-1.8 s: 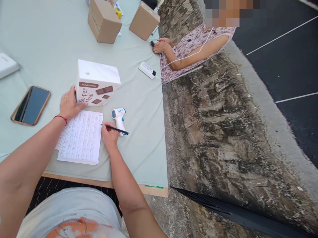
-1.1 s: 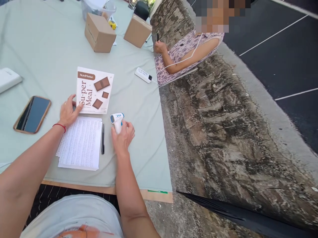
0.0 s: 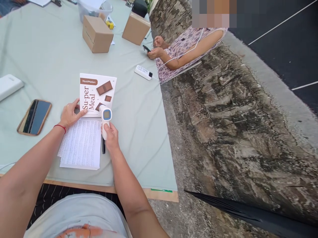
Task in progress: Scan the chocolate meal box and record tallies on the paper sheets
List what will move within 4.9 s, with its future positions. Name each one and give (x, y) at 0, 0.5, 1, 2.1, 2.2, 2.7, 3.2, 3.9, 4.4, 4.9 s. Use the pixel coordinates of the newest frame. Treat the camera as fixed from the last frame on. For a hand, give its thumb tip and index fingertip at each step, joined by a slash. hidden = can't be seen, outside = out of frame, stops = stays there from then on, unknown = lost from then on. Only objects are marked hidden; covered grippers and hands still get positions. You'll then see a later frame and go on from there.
white Super Meal chocolate box: (97, 95) (97, 95) (88, 89) (94, 94) (95, 94) stops
black pen: (103, 145) (103, 145) (103, 145) (106, 140) (106, 141) (117, 137) (110, 137) stops
white and blue infrared thermometer scanner: (105, 120) (105, 121) (124, 121) (117, 124) stops
left hand: (87, 110)/(83, 102) (90, 113)/(84, 106) (83, 108)/(71, 94) (89, 116)/(77, 97) (90, 119)/(77, 96) (90, 120)/(76, 94) (91, 119)/(77, 96) stops

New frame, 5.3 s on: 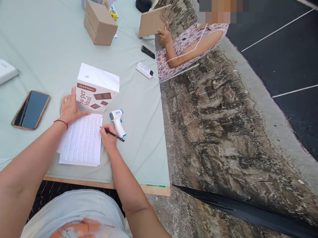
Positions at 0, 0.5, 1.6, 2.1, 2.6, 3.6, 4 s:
white Super Meal chocolate box: (97, 89) (97, 88) hidden (97, 88) (98, 89) (94, 88) (90, 85)
black pen: (112, 134) (113, 134) (108, 139) stops
white and blue infrared thermometer scanner: (117, 121) (117, 121) (115, 117) (105, 116) (105, 116) (118, 119) (117, 117)
right hand: (103, 128)/(102, 130) (103, 128)/(103, 130) (110, 122)/(114, 117) (100, 119)/(99, 122) (99, 121)/(99, 123) (110, 124)/(110, 123) (112, 123)/(116, 120)

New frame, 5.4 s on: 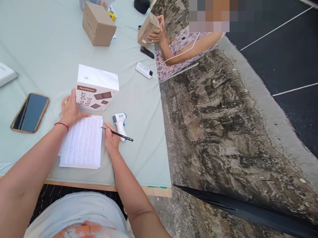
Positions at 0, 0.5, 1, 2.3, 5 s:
black pen: (118, 134) (114, 135) (113, 135) (113, 134) (113, 140)
white and blue infrared thermometer scanner: (120, 124) (120, 124) (120, 124) (120, 124) (107, 120)
left hand: (90, 117)/(78, 92) (90, 116)/(78, 91) (90, 116)/(78, 91) (90, 116)/(79, 92) (87, 107)/(83, 99)

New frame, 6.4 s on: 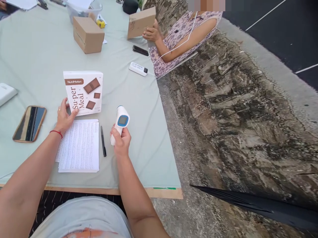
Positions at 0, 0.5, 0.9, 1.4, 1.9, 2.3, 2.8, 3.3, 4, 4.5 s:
white Super Meal chocolate box: (84, 93) (86, 94) (89, 95) (93, 97) stops
black pen: (103, 141) (103, 141) (103, 141) (100, 140) (109, 139) (108, 139) (108, 138) (109, 138) stops
white and blue infrared thermometer scanner: (120, 124) (112, 122) (116, 124) stops
right hand: (112, 129)/(114, 128) (108, 129)/(114, 124) (112, 130)/(115, 126) (109, 133)/(107, 128) (108, 131)/(105, 130) (103, 134)/(102, 134) stops

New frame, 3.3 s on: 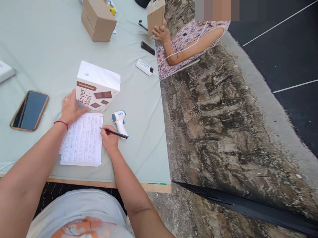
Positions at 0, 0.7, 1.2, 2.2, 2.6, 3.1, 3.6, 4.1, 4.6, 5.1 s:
white Super Meal chocolate box: (97, 87) (97, 87) (97, 87) (97, 87) (97, 87) (97, 87) (96, 89) (91, 90) (85, 90) (86, 96)
black pen: (115, 133) (116, 132) (114, 132) (116, 132) (115, 132) (117, 132) (117, 134) (111, 131) (109, 134) (108, 132)
left hand: (87, 109)/(81, 92) (88, 109)/(81, 92) (87, 109)/(81, 92) (87, 109)/(81, 93) (88, 109)/(80, 93) (87, 109)/(80, 93) (86, 107)/(79, 90) (82, 102)/(78, 96) (76, 99)/(75, 99) (73, 102)/(74, 104)
right hand: (103, 130)/(101, 130) (104, 130)/(102, 130) (104, 130)/(101, 129) (104, 130)/(102, 130) (105, 130)/(102, 130) (105, 129)/(103, 130) (107, 127)/(105, 126) (103, 128)/(101, 123) (107, 133)/(99, 127) (113, 126)/(114, 124)

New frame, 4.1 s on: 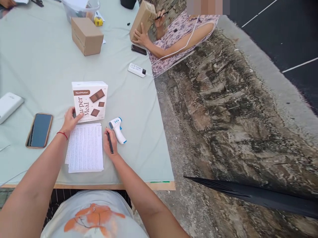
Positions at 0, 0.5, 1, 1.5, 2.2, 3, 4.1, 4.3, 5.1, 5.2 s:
white Super Meal chocolate box: (90, 102) (85, 103) (86, 108) (86, 108) (88, 108) (84, 106) (91, 110) stops
black pen: (109, 141) (109, 143) (107, 142) (107, 142) (107, 142) (107, 142) (108, 145) (117, 149) (115, 143) (115, 143)
white and blue infrared thermometer scanner: (117, 129) (117, 129) (115, 125) (92, 127) (94, 129) (123, 139) (126, 135) stops
left hand: (84, 114)/(79, 108) (78, 113)/(77, 112) (76, 117)/(77, 117) (75, 116)/(77, 118) (76, 117)/(78, 117) (82, 120)/(76, 116) (88, 127)/(79, 114) stops
right hand: (106, 135)/(103, 130) (110, 139)/(102, 133) (114, 132)/(116, 129) (89, 131)/(89, 132) (90, 131)/(92, 134) (115, 142)/(114, 140) (111, 143)/(109, 135) (108, 142)/(107, 139) (104, 139)/(103, 140) (104, 140)/(103, 139)

